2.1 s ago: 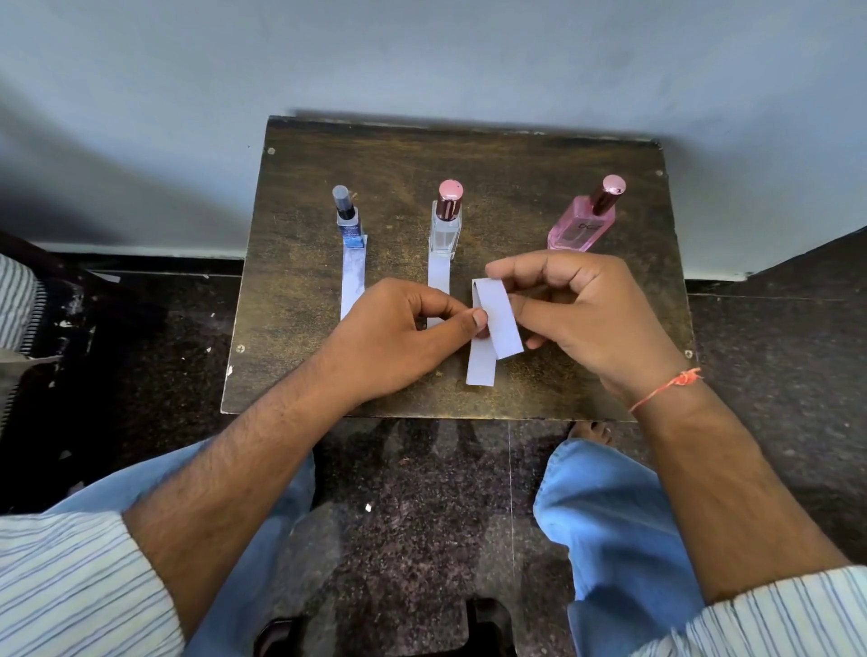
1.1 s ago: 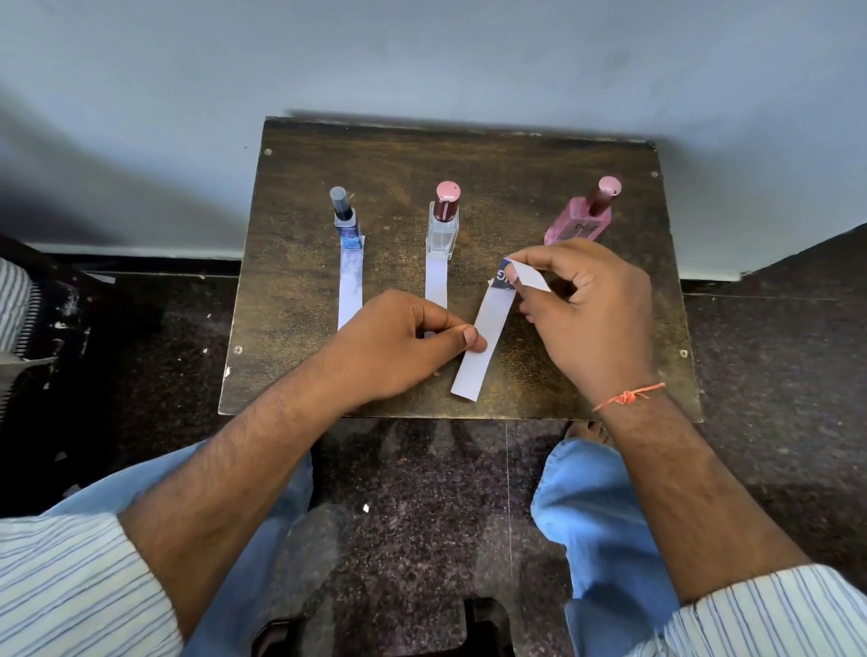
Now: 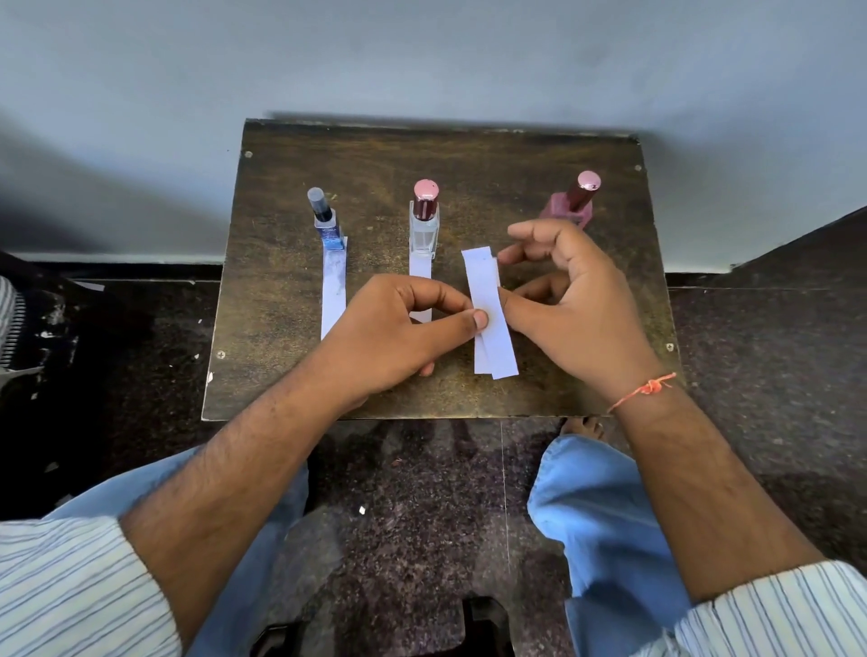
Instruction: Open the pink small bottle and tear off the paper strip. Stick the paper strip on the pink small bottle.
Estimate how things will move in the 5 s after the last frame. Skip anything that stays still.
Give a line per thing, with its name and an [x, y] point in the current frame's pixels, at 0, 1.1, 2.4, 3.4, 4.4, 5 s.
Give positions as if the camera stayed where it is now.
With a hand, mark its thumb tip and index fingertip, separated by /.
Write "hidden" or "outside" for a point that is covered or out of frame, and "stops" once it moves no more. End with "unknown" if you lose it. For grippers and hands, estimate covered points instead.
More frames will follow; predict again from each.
pink glass perfume bottle: [566, 210] [566, 210] [534, 310] [593, 326] [602, 306] [606, 287]
metallic pink bottle cap: [584, 188] [584, 188] [526, 258] [512, 293] [516, 332] [516, 332]
white paper strip: [490, 312] [505, 326] [479, 293] [498, 275] [500, 314] [480, 289]
white paper strip: [484, 350] [644, 315] hidden [657, 355] stops
left hand: [479, 314]/[477, 324] [498, 310]/[492, 344] [484, 302]/[490, 277] [505, 298]/[506, 285] [526, 355]/[521, 302] [481, 301]/[490, 290]
right hand: [488, 296]/[510, 234] [645, 276]/[657, 259] [537, 316]/[532, 283] [584, 334]/[577, 298] [598, 308]/[594, 270] [563, 281]/[558, 258]

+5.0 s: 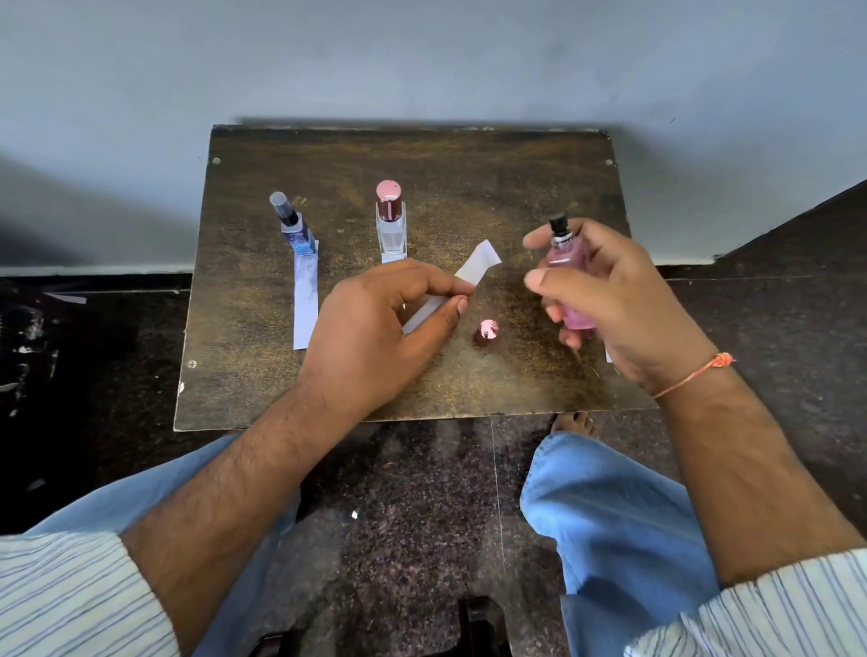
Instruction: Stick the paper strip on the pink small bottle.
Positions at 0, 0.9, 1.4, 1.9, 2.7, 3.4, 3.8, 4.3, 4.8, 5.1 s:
pink glass perfume bottle: [573, 282] [547, 279] [542, 294] [526, 266] [536, 264] [528, 287] [537, 287] [539, 270] stops
white paper strip: [450, 289] [447, 306] [436, 305] [420, 301] [432, 315] stops
left hand: [451, 300]/[459, 289] [469, 319]/[454, 278] [456, 311]/[474, 287] [436, 293]/[454, 239] [449, 313]/[454, 235] stops
right hand: [531, 277]/[527, 254] [484, 294]/[498, 298] [484, 265]/[495, 276] [478, 283]/[494, 236] [487, 257]/[486, 263] [504, 238]/[499, 247] [535, 213]/[498, 268] [507, 237]/[493, 239] [500, 240]/[487, 225] [504, 243]/[485, 231]

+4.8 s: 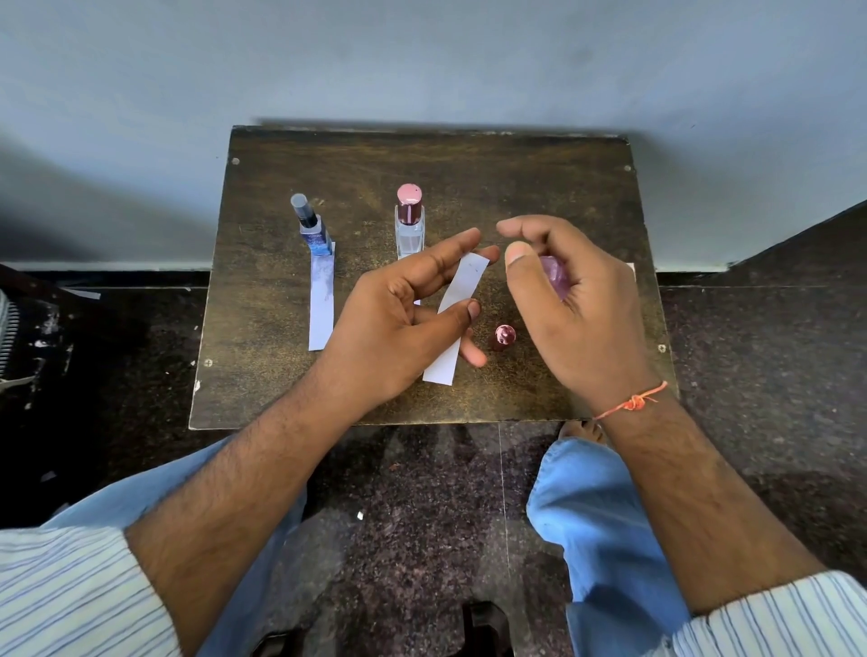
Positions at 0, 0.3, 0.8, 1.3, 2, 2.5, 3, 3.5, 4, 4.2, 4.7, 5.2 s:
pink glass perfume bottle: [554, 276] [555, 279] [573, 273] [573, 286] [623, 275] [582, 259] [557, 250] [555, 250] [558, 250] [546, 256] [516, 287] [508, 288]
metallic pink bottle cap: [504, 336] [504, 336] [504, 336] [504, 336] [504, 336] [503, 345] [466, 336] [448, 327] [458, 293] [455, 266] [445, 243] [466, 264]
white paper strip: [455, 318] [455, 318] [463, 310] [486, 304] [545, 299] [515, 303] stops
left hand: [470, 316]/[472, 237] [471, 316]/[473, 238] [480, 315]/[475, 230] [502, 323]/[491, 222] [502, 366]/[511, 297] [499, 363]/[504, 331] [459, 352]/[467, 322] [443, 342]/[450, 313] [452, 305]/[451, 278] [443, 271]/[433, 243] [433, 246]/[430, 227] [446, 265]/[444, 243]
right hand: [521, 245]/[507, 230] [525, 249]/[504, 237] [516, 261]/[530, 241] [515, 273]/[528, 249] [569, 267]/[585, 240] [527, 269]/[551, 243] [522, 257]/[539, 224] [517, 263]/[532, 222] [511, 259]/[535, 214] [514, 267]/[528, 227] [487, 313]/[489, 268] [479, 309]/[475, 267]

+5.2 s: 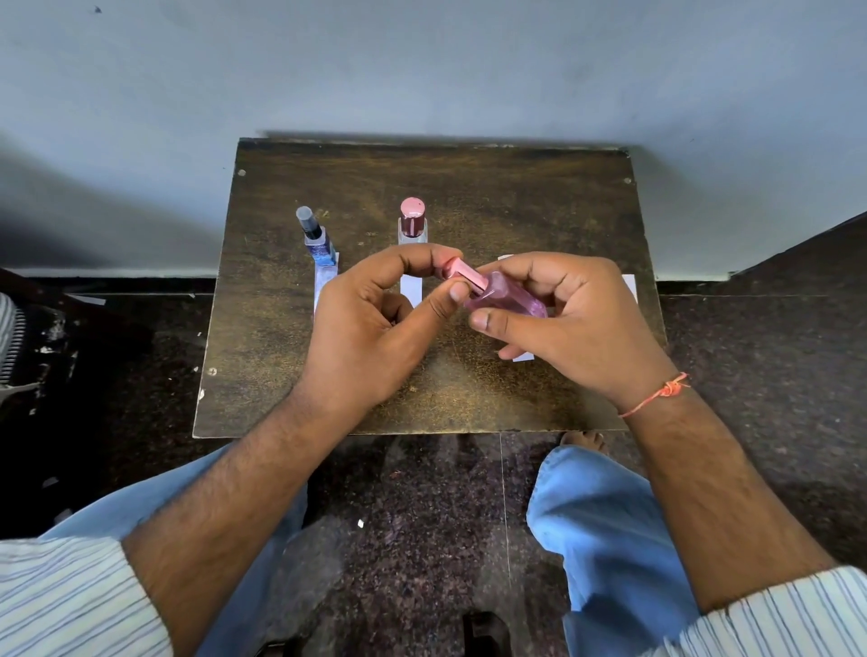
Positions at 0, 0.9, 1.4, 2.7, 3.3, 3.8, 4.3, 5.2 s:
pink glass perfume bottle: [509, 299] [549, 247] [535, 237] [518, 246] stops
metallic pink bottle cap: [467, 276] [559, 199] [566, 201] [535, 216] stops
white paper strip: [630, 286] [630, 286] [630, 286] [630, 286] [630, 286] [630, 286] [629, 331] [638, 313]
left hand: [448, 277]/[446, 256] [448, 298]/[441, 254] [458, 319]/[454, 269] [298, 227]/[358, 210] [245, 194]/[299, 183] [255, 238]/[220, 168] [270, 262]/[232, 196] [289, 257]/[248, 206]
right hand: [480, 321]/[476, 279] [534, 245]/[544, 204] [539, 249]/[547, 206] [524, 260]/[524, 210] [525, 266]/[535, 194] [538, 275]/[546, 204] [619, 312]/[639, 296] [625, 301]/[634, 280]

